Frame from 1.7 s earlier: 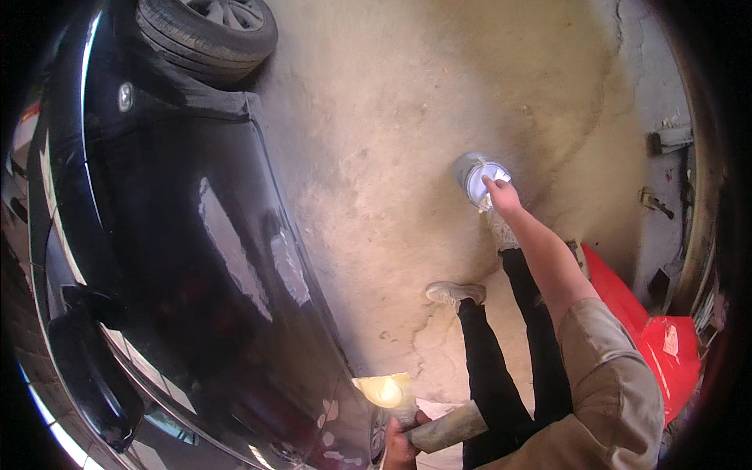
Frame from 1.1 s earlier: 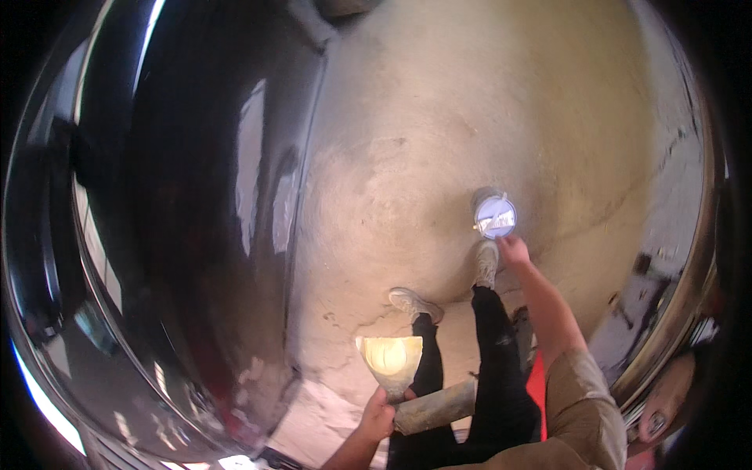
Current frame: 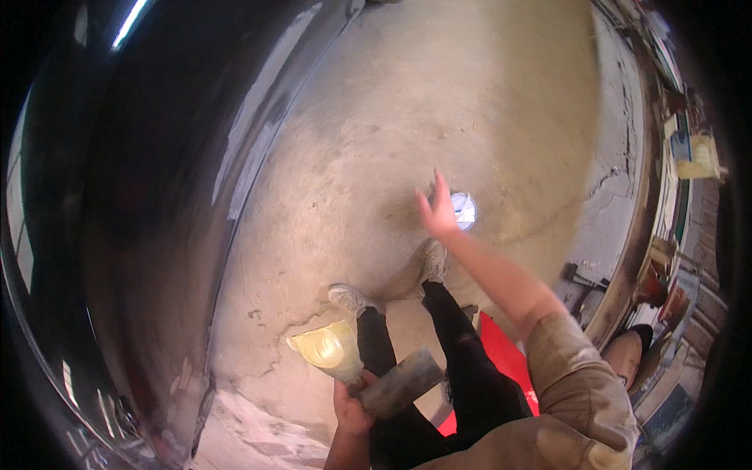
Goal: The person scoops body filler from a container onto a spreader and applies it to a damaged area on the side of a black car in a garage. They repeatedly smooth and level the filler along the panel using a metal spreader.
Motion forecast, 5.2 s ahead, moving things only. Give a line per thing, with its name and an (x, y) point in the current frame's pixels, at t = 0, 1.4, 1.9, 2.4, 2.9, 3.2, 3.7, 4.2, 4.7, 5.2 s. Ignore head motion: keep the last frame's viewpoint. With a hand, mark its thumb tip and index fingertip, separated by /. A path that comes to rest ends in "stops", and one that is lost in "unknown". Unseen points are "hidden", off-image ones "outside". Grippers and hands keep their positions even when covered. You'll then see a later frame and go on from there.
putty knife with wooden handle: (334, 355) (273, 267) (247, 244) (306, 220) (300, 227) (329, 235) (287, 223) (298, 219) (300, 217) (304, 220)
flat rectangular metal spreader: (402, 383) (339, 275) (311, 221) (360, 160) (345, 191) (347, 223) (357, 200) (339, 224) (349, 221) (343, 229)
left hand: (347, 397)/(358, 363) (299, 301)/(291, 267) (289, 267)/(263, 237) (306, 257)/(320, 236) (328, 254)/(326, 242) (326, 247)/(325, 239) (335, 243)/(322, 240) (349, 251)/(327, 221) (345, 247)/(331, 233) (352, 253)/(335, 228)
right hand: (416, 193)/(439, 171) (235, 148)/(250, 92) (352, 215)/(319, 210) (368, 178)/(361, 169) (352, 189)/(341, 181) (344, 207)/(329, 205) (368, 214)/(360, 204) (357, 242)/(340, 240) (366, 234)/(350, 235) (364, 245)/(344, 243)

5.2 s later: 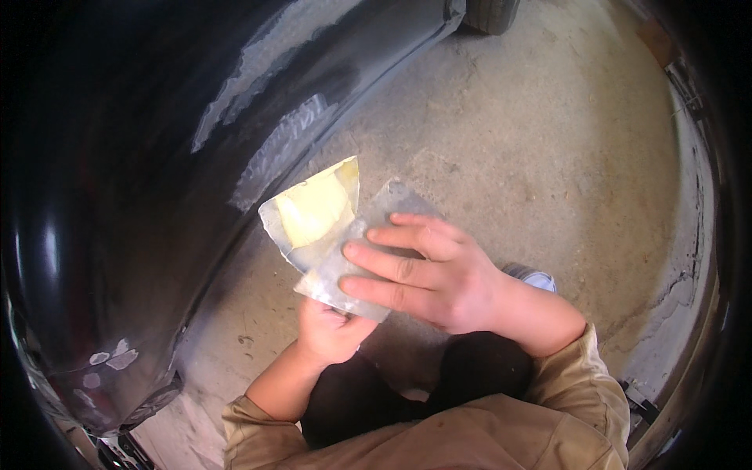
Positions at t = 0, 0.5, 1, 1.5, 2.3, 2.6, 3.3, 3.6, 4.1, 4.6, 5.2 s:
putty knife with wooden handle: (315, 222) (232, 238) (39, 163) hidden hidden hidden hidden hidden (108, 3) (146, 39) (154, 48)
flat rectangular metal spreader: (370, 253) (467, 146) (484, 51) outside outside outside (282, 39) (245, 101) (298, 76) hidden outside
left hand: (375, 306)/(360, 254) (308, 312)/(278, 259) (53, 271)/(88, 178) unknown
right hand: (399, 295)/(362, 276) (494, 147)/(477, 117) (509, 55)/(496, 35) outside outside outside (287, 80)/(285, 38) (247, 137)/(239, 96) (291, 115)/(308, 72) unknown

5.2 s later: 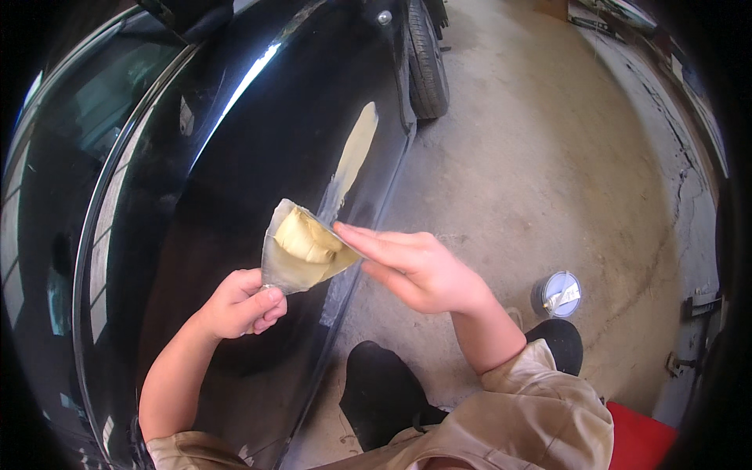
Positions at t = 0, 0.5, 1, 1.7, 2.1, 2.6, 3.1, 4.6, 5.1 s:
putty knife with wooden handle: (297, 255) (310, 275) (306, 281) (120, 266) (142, 272) (146, 273) (142, 270) (256, 240) (318, 285)
flat rectangular metal spreader: (344, 239) (333, 282) (365, 280) (405, 119) (379, 114) (358, 142) (331, 200) (372, 238) (378, 265)
left hand: (278, 291)/(276, 306) (281, 298)/(297, 268) (273, 296)/(300, 275) (178, 270)/(169, 260) (173, 272)/(173, 261) (175, 273)/(174, 263) (169, 279)/(170, 248) (244, 280)/(261, 280) (298, 311)/(309, 320)
right hand: (372, 267)/(344, 233) (342, 270)/(325, 255) (382, 260)/(354, 244) (410, 125)/(406, 113) (387, 129)/(384, 115) (368, 162)/(364, 143) (345, 225)/(338, 200) (375, 265)/(371, 246) (377, 284)/(369, 256)

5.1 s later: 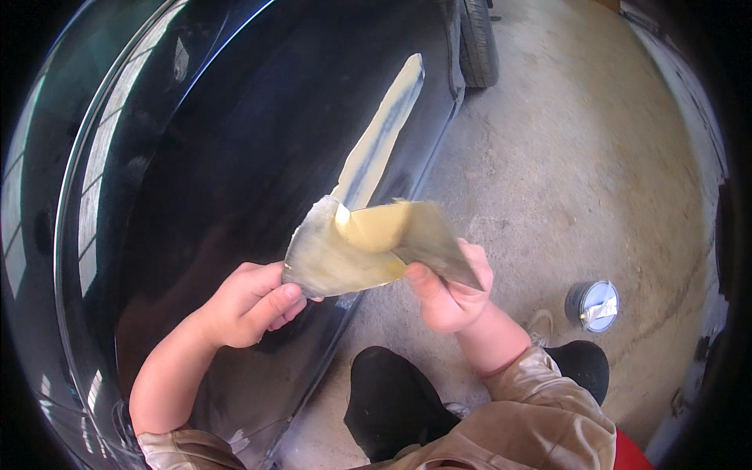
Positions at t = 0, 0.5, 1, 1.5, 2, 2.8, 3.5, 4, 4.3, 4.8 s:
putty knife with wooden handle: (329, 256) (309, 238) (163, 171) (158, 176) (170, 162) (183, 150) (337, 244) (322, 234) (152, 126) (167, 139)
flat rectangular metal spreader: (417, 239) (395, 241) (450, 88) (411, 109) (380, 170) (339, 270) (463, 192) (415, 259) (455, 99) (423, 52)
left hand: (296, 289)/(312, 301) (271, 272)/(291, 285) (159, 221)/(196, 217) (155, 216)/(196, 224) (163, 210)/(202, 215) (170, 208)/(210, 203) (298, 279)/(317, 295) (274, 267)/(296, 277) (148, 183)/(189, 182) (161, 193)/(201, 196)
right hand: (412, 266)/(407, 223) (416, 261)/(389, 230) (453, 107)/(453, 92) (419, 128)/(418, 108) (389, 191)/(388, 167) (345, 291)/(340, 267) (450, 233)/(453, 184) (406, 284)/(379, 254) (455, 113)/(449, 98) (431, 69)/(424, 49)

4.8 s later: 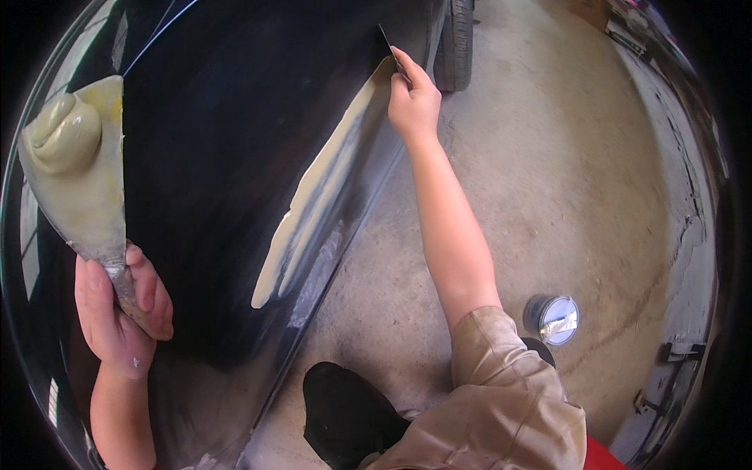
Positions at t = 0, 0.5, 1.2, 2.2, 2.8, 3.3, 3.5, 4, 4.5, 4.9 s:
putty knife with wooden handle: (85, 182) (91, 181) (102, 201) (119, 218) (180, 254) (337, 336) (335, 358) (263, 406) (281, 442) (294, 413)
flat rectangular metal spreader: (394, 54) (342, 104) (284, 242) (293, 322) (448, 164) (364, 338) (371, 354) (287, 417) (353, 315) (399, 172)
left hand: (85, 255)/(128, 248) (86, 258)/(133, 246) (92, 247)/(145, 231) (101, 236)/(156, 211) (180, 349)/(240, 335) (326, 378)/(353, 374) (330, 398)/(355, 391) (323, 430)/(308, 413) (344, 449)/(321, 451) (315, 432)/(321, 416)
right hand: (400, 75)/(395, 52) (362, 132)/(348, 100) (311, 258)/(283, 237) (312, 333)/(288, 329) (456, 216)/(446, 155) (397, 345)/(332, 330) (406, 345)/(336, 355) (332, 411)/(284, 423) (382, 327)/(347, 318) (417, 180)/(396, 160)

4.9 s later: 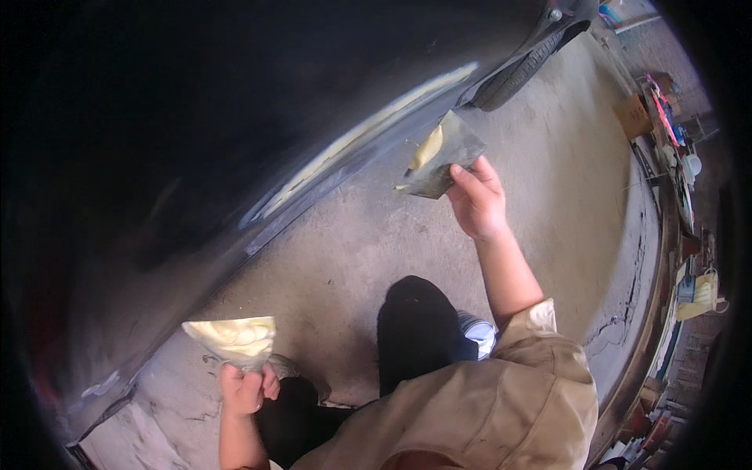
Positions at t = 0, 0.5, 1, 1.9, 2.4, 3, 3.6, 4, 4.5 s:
putty knife with wooden handle: (237, 343) (333, 264) (349, 260) (342, 260) (372, 300) (369, 301) (306, 248) (328, 261) (357, 246)
flat rectangular metal spreader: (441, 156) (429, 229) (438, 235) (440, 231) (484, 279) (479, 271) (370, 228) (362, 257) (432, 216)
left hand: (258, 369)/(263, 353) (324, 301)/(326, 301) (329, 290)/(319, 303) (317, 298)/(321, 311) (341, 321)/(331, 330) (337, 316)/(323, 326) (332, 275)/(328, 269) (315, 243)/(346, 237) (332, 275)/(335, 268)
right hand: (452, 171)/(442, 146) (450, 244)/(434, 236) (444, 247)/(439, 234) (446, 216)/(431, 232) (459, 275)/(461, 290) (450, 268)/(453, 282) (391, 218)/(382, 204) (379, 244)/(364, 225) (451, 214)/(444, 188)

